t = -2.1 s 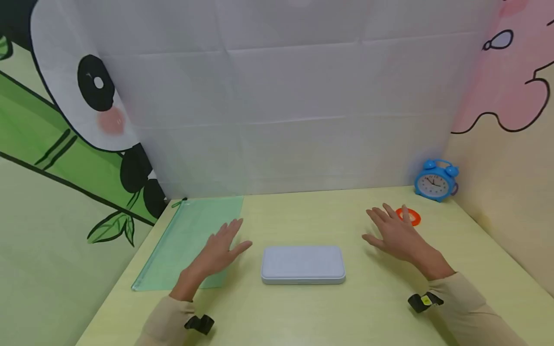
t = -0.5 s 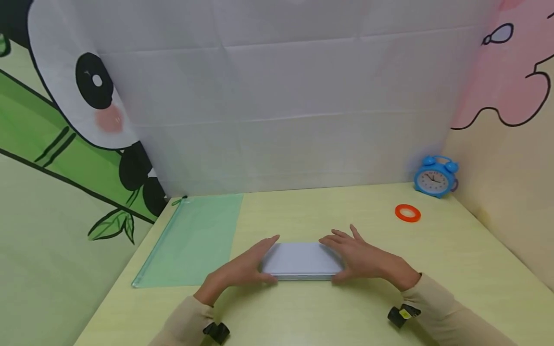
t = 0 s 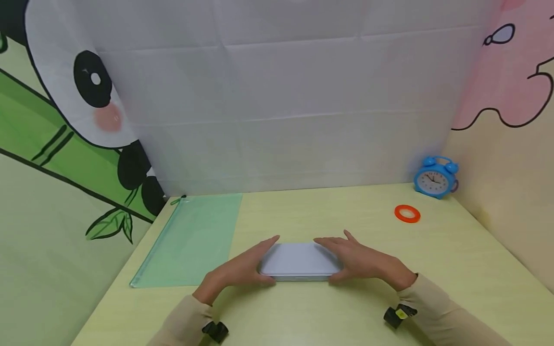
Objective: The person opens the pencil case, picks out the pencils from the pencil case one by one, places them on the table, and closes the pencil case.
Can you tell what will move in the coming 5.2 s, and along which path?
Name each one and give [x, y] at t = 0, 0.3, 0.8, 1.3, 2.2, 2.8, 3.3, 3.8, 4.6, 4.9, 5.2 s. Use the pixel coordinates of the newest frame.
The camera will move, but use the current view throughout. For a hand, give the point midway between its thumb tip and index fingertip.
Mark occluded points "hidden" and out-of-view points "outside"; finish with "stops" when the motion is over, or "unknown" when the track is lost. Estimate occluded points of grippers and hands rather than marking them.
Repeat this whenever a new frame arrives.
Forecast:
pale lavender pencil case: [301, 261] [301, 262] [302, 262] [302, 262] [302, 262] [302, 262] [301, 261] [300, 251] stops
left hand: [270, 257] [271, 257] [269, 252] [270, 252] [272, 255] [269, 254] [264, 250] [258, 245] [264, 255] stops
right hand: [313, 259] [314, 258] [316, 259] [316, 262] [315, 261] [315, 254] [319, 246] [326, 224] [324, 232] stops

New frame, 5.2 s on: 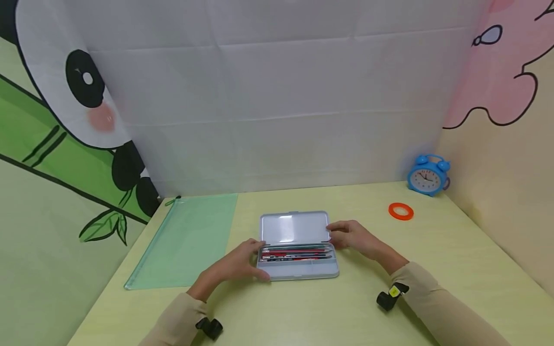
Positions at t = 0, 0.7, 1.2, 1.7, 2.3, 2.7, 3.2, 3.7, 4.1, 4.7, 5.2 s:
teal green pencil: hidden hidden hidden hidden hidden [296, 244] [321, 225] [355, 233] [371, 235] [371, 241] [372, 242]
right hand: [319, 231] [313, 234] [302, 243] [300, 246] [298, 246] [303, 241] [324, 228] [353, 236] [370, 238] stops

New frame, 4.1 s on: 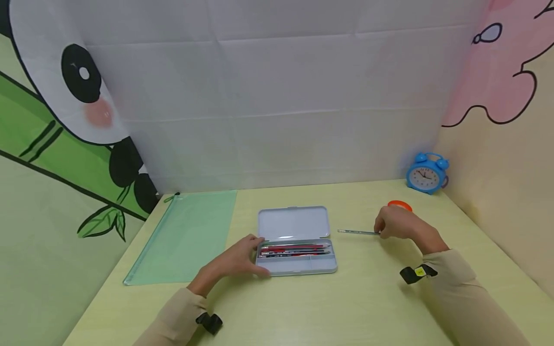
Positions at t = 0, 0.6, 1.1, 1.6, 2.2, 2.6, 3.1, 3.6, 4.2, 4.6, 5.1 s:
right hand: [369, 235] [368, 239] [368, 239] [367, 239] [368, 239] [367, 239] [359, 230] [332, 234] [298, 246] [293, 252] [287, 252]

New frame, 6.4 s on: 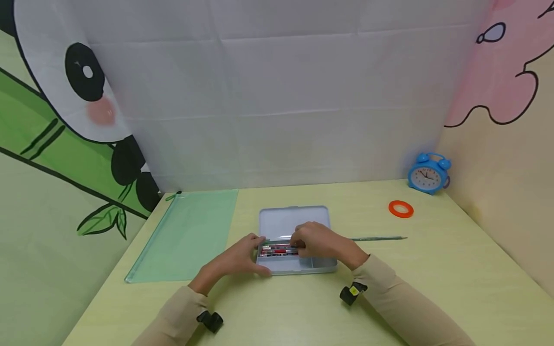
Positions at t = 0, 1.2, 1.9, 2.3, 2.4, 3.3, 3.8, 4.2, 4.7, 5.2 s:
black and white patterned pencil: [293, 247] [312, 238] [350, 231] [362, 235] [364, 236] [374, 244] stops
right hand: [287, 250] [310, 239] [341, 233] [351, 236] [355, 237] [362, 243] [361, 244] [361, 243] stops

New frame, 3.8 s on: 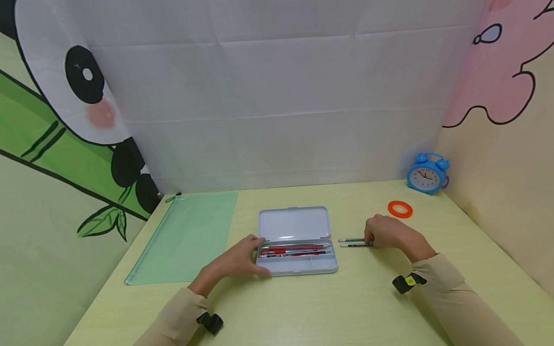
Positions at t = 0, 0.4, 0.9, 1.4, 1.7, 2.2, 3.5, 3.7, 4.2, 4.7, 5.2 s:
right hand: [361, 244] [360, 243] [359, 242] [358, 239] [358, 240] [359, 239] [307, 242] [298, 244] [286, 246] stops

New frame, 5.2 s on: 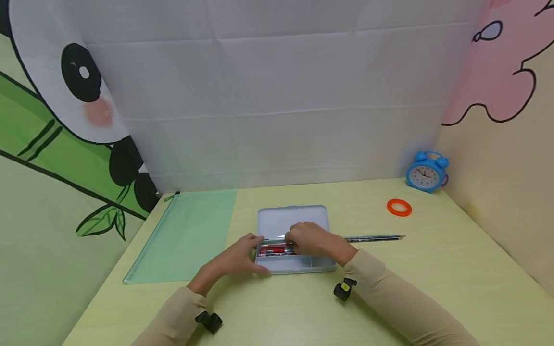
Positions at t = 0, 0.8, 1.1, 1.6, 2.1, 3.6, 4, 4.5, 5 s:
red and black pencil: hidden [294, 246] [294, 245] [299, 242] [319, 238] [365, 230] [368, 233] [371, 243] [371, 247]
right hand: [283, 245] [283, 249] [284, 246] [294, 244] [315, 240] [355, 232] [358, 235] [360, 243] [360, 248]

